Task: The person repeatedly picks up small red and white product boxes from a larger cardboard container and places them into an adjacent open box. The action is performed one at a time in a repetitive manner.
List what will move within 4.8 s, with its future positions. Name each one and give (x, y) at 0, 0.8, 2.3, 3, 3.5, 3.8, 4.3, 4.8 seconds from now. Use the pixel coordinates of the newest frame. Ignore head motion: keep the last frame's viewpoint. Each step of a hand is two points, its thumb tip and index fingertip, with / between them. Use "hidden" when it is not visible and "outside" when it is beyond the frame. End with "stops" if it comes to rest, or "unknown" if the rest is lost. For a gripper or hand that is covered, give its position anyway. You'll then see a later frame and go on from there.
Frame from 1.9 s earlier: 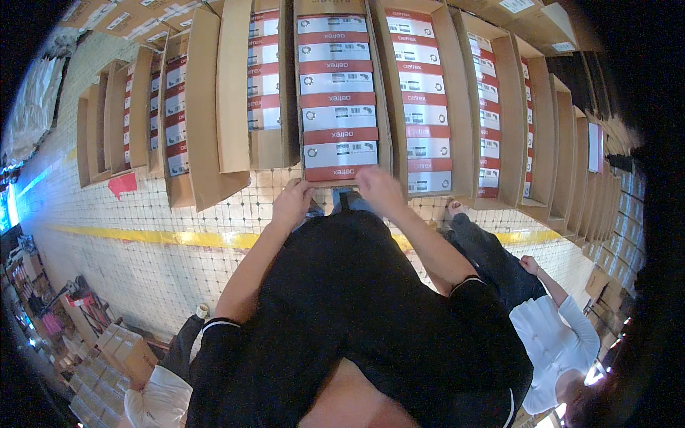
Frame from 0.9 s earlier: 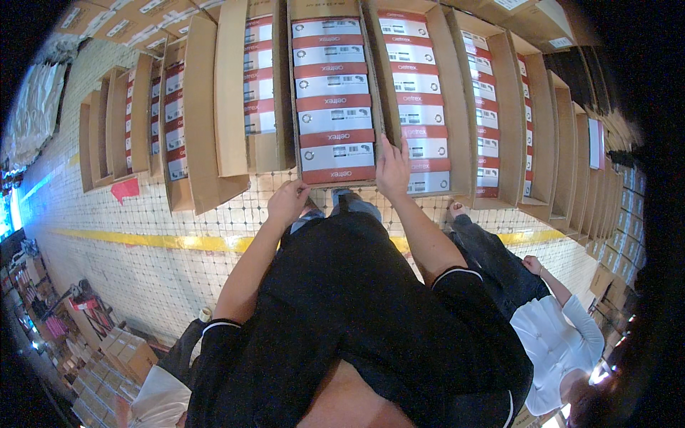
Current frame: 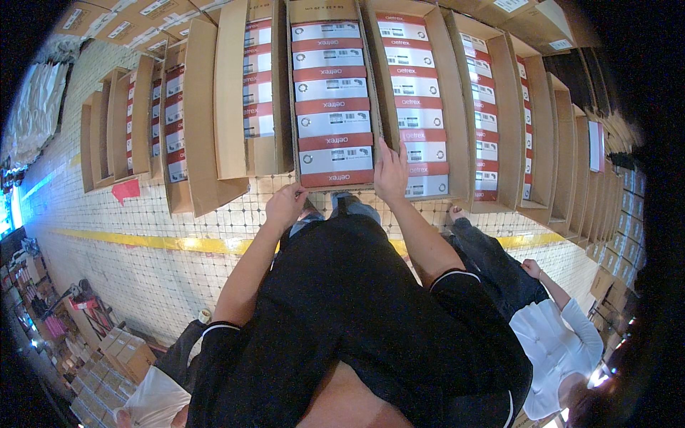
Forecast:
open cardboard carton of red and white shoe boxes: (333, 100) (332, 87) (322, 65) (320, 49) (325, 58) (293, 87) stops
left hand: (306, 194)/(302, 193) (307, 195)/(302, 194) (311, 207)/(306, 206) (308, 205)/(305, 204) (300, 201)/(297, 198) (252, 190)/(238, 176) (245, 184)/(235, 154) (234, 174)/(228, 166)
right hand: (381, 161)/(383, 139) (377, 141)/(388, 118) outside (307, 166)/(320, 175) (304, 177)/(314, 183) (287, 185)/(293, 171) (278, 206)/(295, 189) (289, 164)/(301, 172)

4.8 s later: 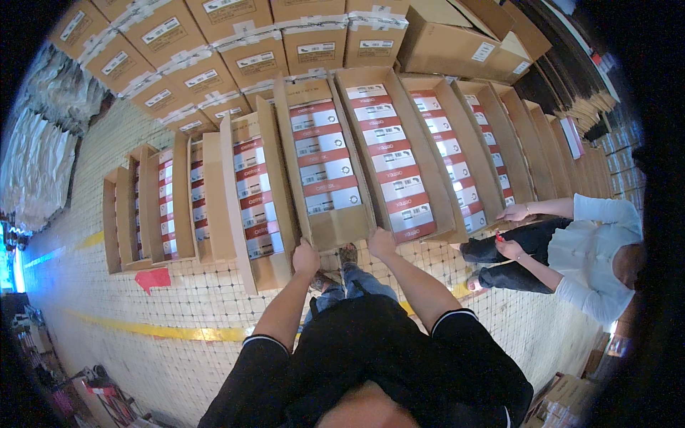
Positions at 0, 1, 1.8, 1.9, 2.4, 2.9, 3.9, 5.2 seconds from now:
open cardboard carton of red and white shoe boxes: (323, 163) (321, 136) (324, 147) (327, 160) (331, 177) (327, 182) stops
left hand: (314, 247)/(304, 241) (279, 143)/(268, 157) (295, 190)/(285, 200) (309, 230)/(301, 235) (333, 278)/(329, 254) (324, 280)/(321, 266) (324, 283)/(323, 280) (323, 284)/(323, 281)
right hand: (369, 230)/(376, 236) (380, 123)/(385, 127) (388, 165)/(397, 174) (388, 204)/(397, 212) (341, 238)/(347, 228) (362, 270)/(366, 263) (372, 217)/(372, 208) (371, 217)/(372, 206)

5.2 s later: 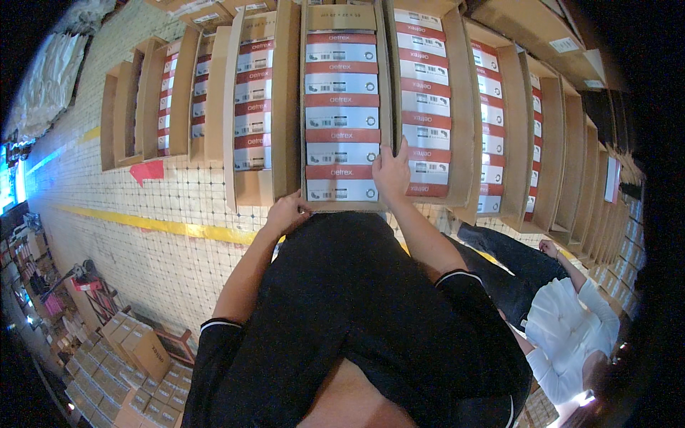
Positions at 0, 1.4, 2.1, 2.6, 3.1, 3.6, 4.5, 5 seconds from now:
open cardboard carton of red and white shoe boxes: (341, 104) (341, 102) (340, 99) (341, 93) (342, 90) (346, 102) stops
left hand: (307, 215)/(308, 211) (311, 219)/(307, 212) (312, 223)/(306, 222) (314, 225)/(310, 224) (310, 224)/(308, 224) (297, 222)/(296, 212) (243, 256)/(247, 255) (248, 279)/(247, 277)
right hand: (381, 159)/(386, 147) (380, 162)/(384, 152) (358, 30)/(354, 40) outside (338, 206)/(335, 206) (372, 212)/(368, 215) (346, 272)/(352, 267) (352, 283)/(359, 281)

